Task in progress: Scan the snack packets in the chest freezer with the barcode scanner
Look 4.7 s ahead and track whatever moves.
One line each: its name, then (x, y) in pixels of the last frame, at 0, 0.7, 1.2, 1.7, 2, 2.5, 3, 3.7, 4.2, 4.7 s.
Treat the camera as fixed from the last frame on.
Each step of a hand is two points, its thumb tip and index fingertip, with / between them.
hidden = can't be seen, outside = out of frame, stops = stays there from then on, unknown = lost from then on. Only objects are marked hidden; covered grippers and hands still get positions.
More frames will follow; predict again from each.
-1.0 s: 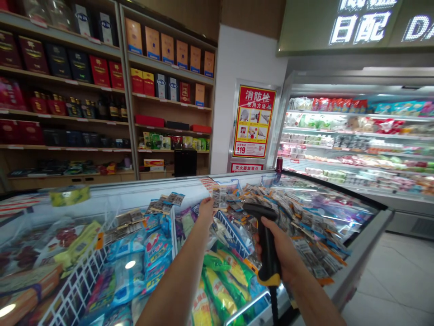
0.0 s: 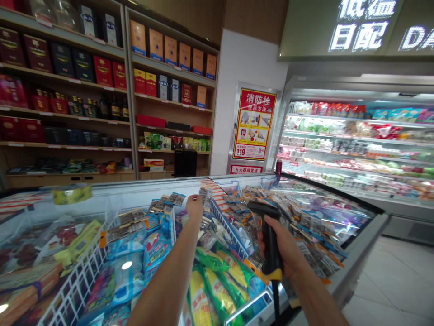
black and yellow barcode scanner: (270, 238) (282, 236) (280, 240) (272, 241) (268, 240) (259, 247) (266, 237) (271, 231) (270, 234) (266, 246)
small snack packet: (204, 196) (180, 211) hidden hidden hidden hidden hidden hidden hidden hidden
small snack packet: hidden hidden (236, 211) (227, 209) (219, 210) (213, 198) (206, 194) hidden hidden hidden
left hand: (200, 196)/(199, 197) (206, 197)/(202, 193) (237, 221)/(230, 208) (232, 214)/(224, 211) (217, 211)/(215, 210) (209, 200)/(208, 197) (201, 199)/(200, 196) (217, 199)/(210, 197) (227, 209)/(223, 201) (216, 210)/(216, 200)
right hand: (264, 216)/(261, 224) (276, 217)/(273, 223) (274, 219)/(270, 225) (266, 219)/(262, 225) (262, 218)/(258, 225) (252, 220)/(248, 228) (261, 215)/(256, 222) (267, 211)/(263, 217) (266, 214)/(262, 221) (260, 221)/(255, 229)

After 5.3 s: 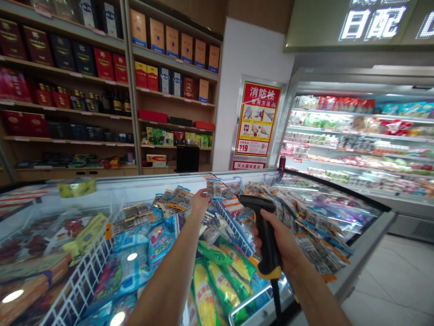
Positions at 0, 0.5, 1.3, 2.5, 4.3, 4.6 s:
black and yellow barcode scanner: (266, 235) (266, 236) (266, 234) (282, 229) (282, 235) (292, 236)
small snack packet: hidden hidden hidden (232, 196) (199, 192) hidden
right hand: (260, 210)/(253, 217) (259, 210)/(252, 217) (261, 208)/(256, 217) (277, 207)/(272, 213) (275, 213)/(270, 221) (285, 214)/(281, 221)

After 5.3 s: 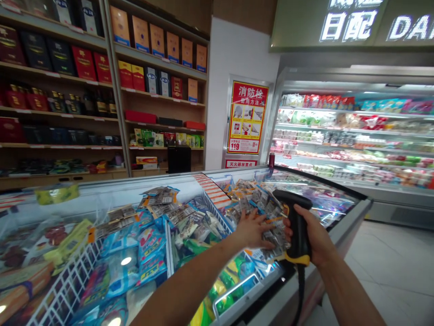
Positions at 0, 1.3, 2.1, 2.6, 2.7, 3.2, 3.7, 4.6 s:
black and yellow barcode scanner: (297, 226) (267, 229) (250, 240) (258, 228) (259, 227) (262, 229) (260, 230) (254, 238)
small snack packet: hidden (219, 217) (209, 193) (179, 190) (173, 191) hidden hidden hidden
small snack packet: hidden hidden hidden hidden hidden hidden (216, 203) (208, 195)
left hand: (277, 252)/(276, 228) (217, 218)/(213, 215) (206, 197)/(206, 195) (178, 194)/(177, 194) (171, 194)/(169, 193) (200, 191)/(194, 184) (216, 206)/(211, 198) (204, 197)/(199, 188)
right hand: (291, 208)/(288, 214) (259, 208)/(257, 217) (243, 215)/(238, 222) (252, 208)/(249, 215) (253, 207)/(250, 214) (259, 208)/(254, 215) (254, 210)/(250, 217) (247, 214)/(243, 222)

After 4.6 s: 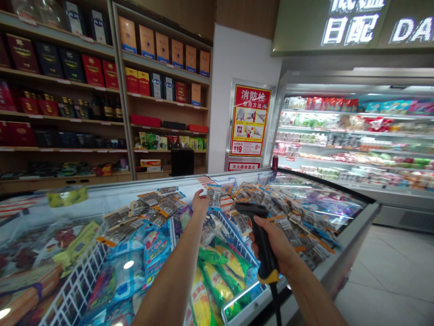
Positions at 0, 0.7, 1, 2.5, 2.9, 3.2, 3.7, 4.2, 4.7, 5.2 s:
black and yellow barcode scanner: (262, 241) (277, 235) (281, 233) (266, 240) (273, 234) (276, 233) (275, 230) (272, 239) (272, 241) (264, 245)
small snack packet: (213, 197) (163, 199) hidden hidden hidden hidden hidden hidden hidden hidden
small snack packet: hidden hidden (238, 212) (213, 195) (174, 197) (165, 196) hidden hidden hidden hidden
small snack packet: hidden hidden hidden hidden hidden hidden (224, 202) (219, 200) (215, 199) (215, 196)
left hand: (210, 200)/(204, 190) (167, 198)/(165, 191) (236, 216)/(228, 208) (207, 199)/(207, 193) (166, 199)/(166, 194) (165, 194)/(164, 187) (223, 203)/(222, 200) unknown
right hand: (254, 216)/(251, 224) (269, 213)/(266, 220) (274, 211)/(270, 218) (259, 215)/(254, 223) (265, 211)/(262, 219) (268, 211)/(265, 219) (268, 209)/(264, 218) (263, 215)/(259, 223) (262, 214)/(257, 223) (253, 219)/(248, 227)

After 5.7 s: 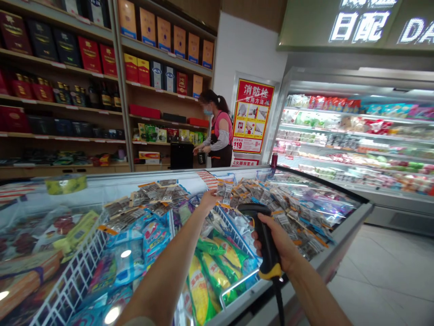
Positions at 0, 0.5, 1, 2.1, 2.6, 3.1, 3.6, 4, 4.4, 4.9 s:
black and yellow barcode scanner: (265, 239) (278, 233) (312, 237) (279, 246) (281, 248) (301, 235) (313, 235) (335, 243) (321, 244) (300, 258)
small snack packet: (223, 193) (214, 188) (173, 188) hidden hidden hidden hidden hidden hidden hidden
small snack packet: hidden hidden hidden (233, 196) (230, 194) (196, 191) (184, 196) hidden hidden hidden
left hand: (222, 198)/(224, 192) (213, 193)/(213, 189) (177, 191)/(171, 187) (229, 195)/(229, 194) (228, 194)/(228, 192) (194, 192)/(192, 187) (190, 193)/(188, 188) (286, 227)/(275, 215) unknown
right hand: (257, 214)/(253, 224) (269, 210)/(265, 219) (304, 217)/(303, 225) (272, 221)/(266, 228) (274, 221)/(269, 229) (294, 215)/(292, 223) (306, 216)/(304, 223) (326, 222)/(323, 229) (313, 221)/(310, 229) (287, 230)/(282, 236)

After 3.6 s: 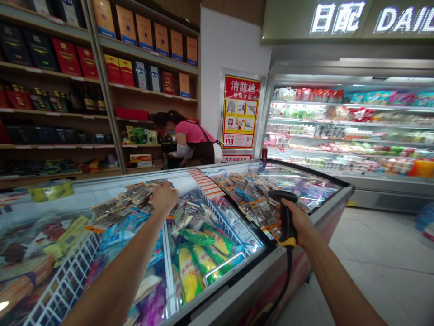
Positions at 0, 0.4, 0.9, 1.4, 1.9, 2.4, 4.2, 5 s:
black and yellow barcode scanner: (286, 217) (304, 222) (291, 224) (270, 237) (272, 229) (281, 221) (274, 229) (263, 227)
small snack packet: hidden (258, 208) hidden hidden hidden (175, 195) hidden hidden
left hand: (175, 190)/(174, 185) (267, 214)/(257, 204) unknown
right hand: (281, 201)/(278, 207) (297, 204)/(295, 211) (284, 205)/(283, 212) (260, 214)/(257, 220) (264, 207)/(261, 215) (273, 202)/(271, 209) (266, 206)/(262, 213) (255, 203)/(250, 212)

